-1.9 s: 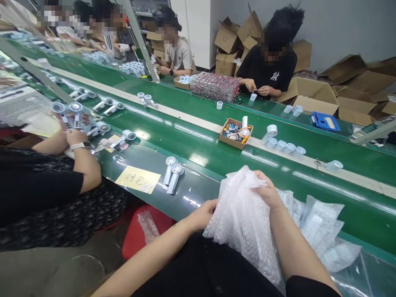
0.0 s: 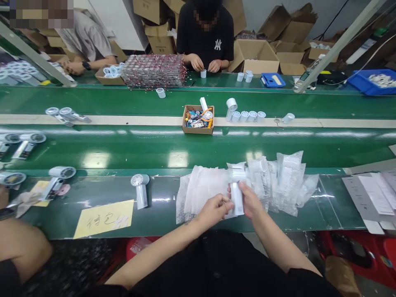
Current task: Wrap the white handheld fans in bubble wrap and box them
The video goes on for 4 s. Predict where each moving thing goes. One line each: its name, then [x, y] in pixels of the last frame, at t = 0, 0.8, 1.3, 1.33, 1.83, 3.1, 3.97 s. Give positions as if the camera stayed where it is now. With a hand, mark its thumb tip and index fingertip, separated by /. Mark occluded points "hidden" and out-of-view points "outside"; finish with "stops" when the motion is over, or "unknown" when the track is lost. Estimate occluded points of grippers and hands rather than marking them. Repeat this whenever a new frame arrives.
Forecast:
white handheld fan: [236, 192] [256, 222] [257, 230] [257, 230] [263, 238] hidden [334, 202]
white handheld fan: [141, 189] [141, 189] [141, 189] [141, 189] [141, 189] [191, 174] [270, 208]
bubble wrap bag: hidden [236, 218] [240, 187] [241, 189] [259, 223] hidden [336, 201]
left hand: [232, 208]/[228, 210] [237, 209]/[232, 206] [231, 206]/[236, 210] [230, 209]/[236, 213] [243, 213]/[244, 217] [198, 184]/[197, 185] [227, 220]/[230, 213]
right hand: [241, 182]/[233, 186] [254, 212]/[245, 208] [249, 214]/[244, 202] [249, 213]/[244, 203] [264, 226]/[274, 237] unknown

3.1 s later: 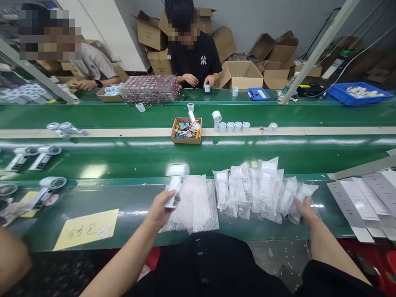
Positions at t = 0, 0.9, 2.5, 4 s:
white handheld fan: [175, 183] [251, 217] hidden [213, 191]
bubble wrap bag: hidden [209, 202] [211, 191] [212, 193]
left hand: [174, 192]/[175, 193] [209, 230]/[213, 223] [216, 212]/[213, 213] [182, 205]/[184, 210]

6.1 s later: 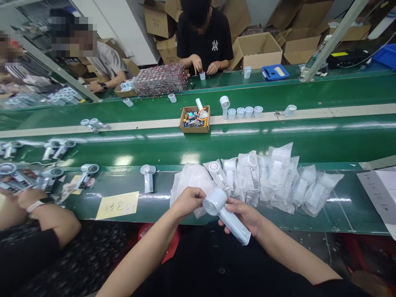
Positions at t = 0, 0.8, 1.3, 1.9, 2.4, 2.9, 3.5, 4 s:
white handheld fan: [226, 214] [205, 227] [208, 204] [193, 190] [193, 190] hidden hidden hidden
white handheld fan: [148, 177] [148, 177] [148, 177] [174, 179] [209, 199] [216, 207] [212, 228] [228, 239]
bubble wrap bag: [202, 206] [207, 220] [208, 206] [193, 194] [193, 194] hidden hidden hidden
bubble wrap bag: hidden hidden hidden hidden hidden [188, 180] [195, 178] [214, 195]
left hand: [206, 201]/[204, 201] [199, 212]/[197, 211] [174, 181]/[174, 180] [172, 189]/[173, 192] [187, 203]/[189, 206] [178, 182]/[179, 182] [187, 200]/[187, 203] [218, 219]/[215, 222]
right hand: [225, 207]/[220, 203] [227, 222]/[233, 230] [208, 204]/[210, 192] [199, 192]/[202, 189] [202, 199]/[209, 189] [204, 207]/[210, 191] [198, 221]/[204, 205] [229, 219]/[234, 232]

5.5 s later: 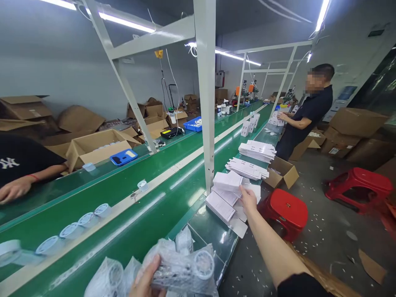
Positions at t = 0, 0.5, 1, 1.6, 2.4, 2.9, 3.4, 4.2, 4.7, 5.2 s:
white handheld fan: [187, 277] [187, 277] [187, 277] [187, 277] [187, 277] [187, 277] [187, 277] hidden hidden [203, 214]
white handheld fan: hidden [183, 218] [185, 217] [201, 217] [174, 180] [174, 179] hidden hidden hidden hidden
bubble wrap bag: [189, 267] [189, 267] [189, 267] [189, 267] [189, 267] [189, 267] [189, 267] hidden hidden [203, 214]
bubble wrap bag: hidden [180, 218] [181, 218] [198, 214] [174, 180] [174, 179] hidden hidden hidden hidden
small white box: [228, 182] [207, 226] [203, 233] [199, 225] [167, 187] [172, 181] stops
small white box: hidden [232, 188] [232, 188] [232, 188] [231, 186] [237, 182] [219, 226] [202, 216] [208, 216] [205, 211]
right hand: [240, 185]/[243, 190] [208, 233]/[203, 219] [209, 228]/[202, 212] [207, 244]/[196, 219] [235, 192]/[241, 190] [246, 189]/[250, 186] [218, 234]/[217, 236] [209, 236]/[199, 211] [208, 234]/[194, 213] [212, 228]/[201, 209]

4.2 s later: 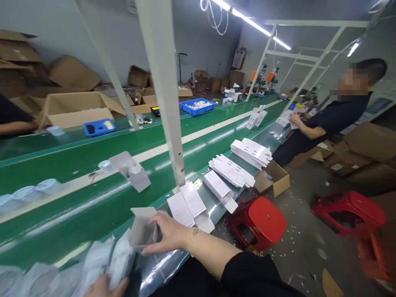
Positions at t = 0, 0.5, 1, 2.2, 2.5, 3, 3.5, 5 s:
bubble-wrapped white fan: [96, 262] [96, 262] [96, 262] [96, 262] [96, 262] [96, 262] [86, 293] [147, 240]
small white box: [145, 231] [146, 238] [144, 231] [144, 247] [109, 230] [106, 198] [153, 174] [153, 174]
small white box: [180, 210] [180, 210] [180, 210] [180, 210] [180, 210] [181, 223] [144, 230] [153, 236]
right hand: [141, 263]/[145, 222] [139, 260]/[135, 225] [150, 252]/[148, 220] [162, 258]/[150, 226] [203, 221]/[186, 213] [178, 253]/[169, 254] [149, 231]/[137, 229] [157, 255]/[150, 227]

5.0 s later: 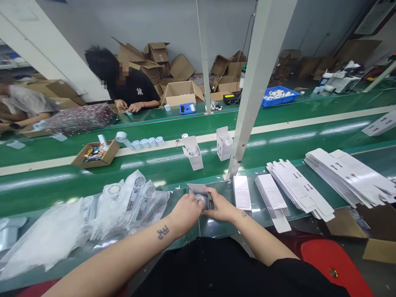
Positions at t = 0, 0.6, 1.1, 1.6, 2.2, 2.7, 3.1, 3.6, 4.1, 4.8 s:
bubble-wrapped white fan: [199, 200] [181, 184] [163, 156] [165, 153] hidden hidden hidden hidden hidden hidden
bubble-wrapped white fan: [155, 210] [155, 210] [155, 210] [155, 210] [157, 212] [155, 202] [168, 208] [174, 219] [177, 219] hidden
small white box: [201, 199] [183, 183] [172, 158] [183, 153] stops
small white box: [242, 192] [245, 192] [254, 195] [257, 188] [219, 202] [179, 218] [180, 217] [177, 223] [178, 222] [178, 205]
left hand: [196, 214]/[199, 211] [175, 192]/[179, 189] [155, 166]/[156, 164] [131, 207]/[123, 207] [112, 226]/[120, 214] [140, 212]/[141, 208] [158, 231]/[164, 226] [166, 229]/[176, 228] [165, 223]/[180, 220] [173, 214]/[179, 216]
right hand: [202, 215]/[202, 192] [234, 216]/[227, 215] [242, 220]/[240, 219] [241, 203]/[239, 205] [192, 194]/[192, 192] [178, 213]/[175, 199] [179, 230]/[176, 211] [183, 229]/[180, 210] [184, 230]/[181, 208] [268, 198]/[277, 203]

